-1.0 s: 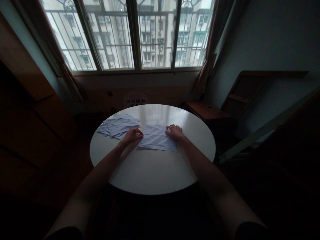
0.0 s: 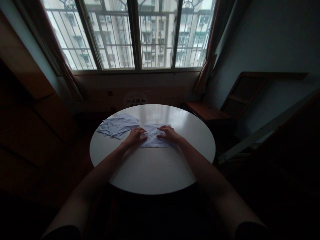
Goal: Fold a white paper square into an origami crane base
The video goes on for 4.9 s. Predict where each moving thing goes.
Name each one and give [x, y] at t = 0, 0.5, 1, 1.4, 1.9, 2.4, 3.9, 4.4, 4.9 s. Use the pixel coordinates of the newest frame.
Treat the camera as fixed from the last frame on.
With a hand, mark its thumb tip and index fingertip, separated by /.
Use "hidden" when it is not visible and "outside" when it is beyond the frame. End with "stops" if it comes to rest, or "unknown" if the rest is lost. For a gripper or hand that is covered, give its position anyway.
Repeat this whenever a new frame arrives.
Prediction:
left hand: [147, 138]/[147, 133] [149, 140]/[149, 138] [142, 134]/[141, 135] [142, 134]/[141, 133] [148, 139]/[149, 135] [147, 138]/[147, 136] [144, 136]/[144, 135] [142, 133]/[141, 134] [145, 135]/[145, 136]

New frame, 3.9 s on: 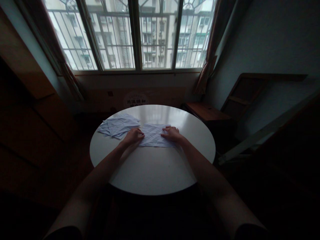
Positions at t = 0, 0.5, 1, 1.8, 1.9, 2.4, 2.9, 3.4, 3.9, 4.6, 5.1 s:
left hand: [144, 136]/[144, 135] [142, 133]/[141, 134] [145, 136]/[145, 136] [142, 135]/[142, 135] [142, 135]/[142, 134] [142, 135]/[142, 135] [142, 136]/[142, 131] [151, 142]/[152, 134] [149, 139]/[149, 136] stops

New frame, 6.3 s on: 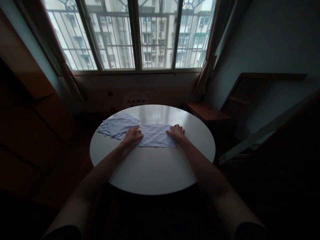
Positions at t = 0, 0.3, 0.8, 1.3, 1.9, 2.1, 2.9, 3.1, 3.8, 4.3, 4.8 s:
creased white paper sheet: [156, 135] [156, 136] [156, 136] [157, 136] [157, 135] [158, 135] [158, 134] [158, 134] [156, 135] [157, 134] [153, 129]
left hand: [143, 135]/[141, 133] [143, 135]/[141, 133] [143, 136]/[143, 133] [150, 143]/[151, 137] [152, 145]/[153, 141] [153, 147]/[154, 142] [154, 144]/[154, 146] [151, 141]/[157, 139] [143, 137]/[146, 132] [141, 135]/[144, 134] [137, 130]/[139, 132]
right hand: [166, 131]/[170, 129] [166, 131]/[171, 127] [167, 130]/[171, 126] [164, 131]/[166, 127] [164, 131]/[167, 129] [164, 132]/[167, 128] [164, 132]/[167, 128] [164, 132]/[167, 128] [163, 132]/[166, 128] [163, 133]/[166, 128] [170, 117]/[166, 124]

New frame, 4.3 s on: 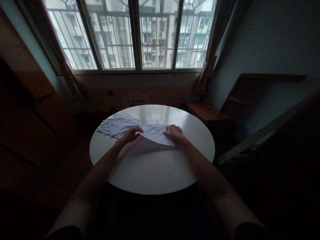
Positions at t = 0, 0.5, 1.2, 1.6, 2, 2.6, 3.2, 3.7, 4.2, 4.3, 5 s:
creased white paper sheet: [157, 134] [153, 129] [153, 130] [152, 129] [153, 126] [153, 125] [154, 129] stops
left hand: [141, 134]/[144, 134] [137, 130]/[139, 132] [142, 128]/[139, 127] [140, 131]/[140, 132] [141, 132]/[139, 133] [141, 132]/[140, 127] [141, 134]/[141, 131] [152, 142]/[155, 137] [150, 140]/[150, 137] [149, 139]/[149, 136] [147, 137]/[145, 138]
right hand: [163, 133]/[166, 128] [170, 117]/[166, 124] [165, 127]/[165, 128] [166, 127]/[167, 128] [166, 127]/[167, 129] [167, 128]/[168, 128] [169, 132]/[168, 127] [156, 135]/[155, 131] [158, 134]/[159, 131] stops

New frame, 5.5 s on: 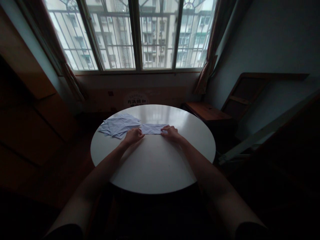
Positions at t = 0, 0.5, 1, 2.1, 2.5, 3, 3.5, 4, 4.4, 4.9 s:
creased white paper sheet: [154, 129] [155, 129] [154, 129] [155, 129] [155, 129] [155, 129] [156, 130] [155, 137] [156, 136] [157, 139]
left hand: [144, 135]/[142, 138] [143, 135]/[143, 131] [151, 141]/[153, 135] [151, 141]/[152, 136] [151, 141]/[152, 136] [151, 141]/[152, 136] [151, 142]/[151, 137] [148, 135]/[147, 135] [151, 141]/[148, 133] [150, 143]/[151, 134]
right hand: [161, 134]/[161, 130] [161, 134]/[161, 130] [156, 136]/[154, 134] [161, 133]/[160, 133] [163, 133]/[162, 131] [166, 134]/[167, 130] [170, 129]/[168, 128] [163, 132]/[162, 132] stops

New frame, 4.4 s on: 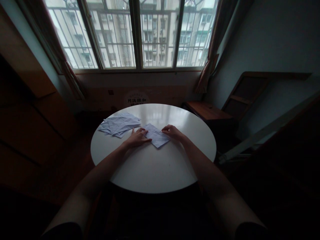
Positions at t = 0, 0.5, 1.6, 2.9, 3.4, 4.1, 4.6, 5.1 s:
left hand: [151, 141]/[149, 132] [150, 142]/[152, 134] [152, 145]/[150, 132] [151, 140]/[147, 132] [150, 140]/[147, 133] [146, 136]/[146, 134] [144, 134]/[142, 133] [142, 134]/[141, 133]

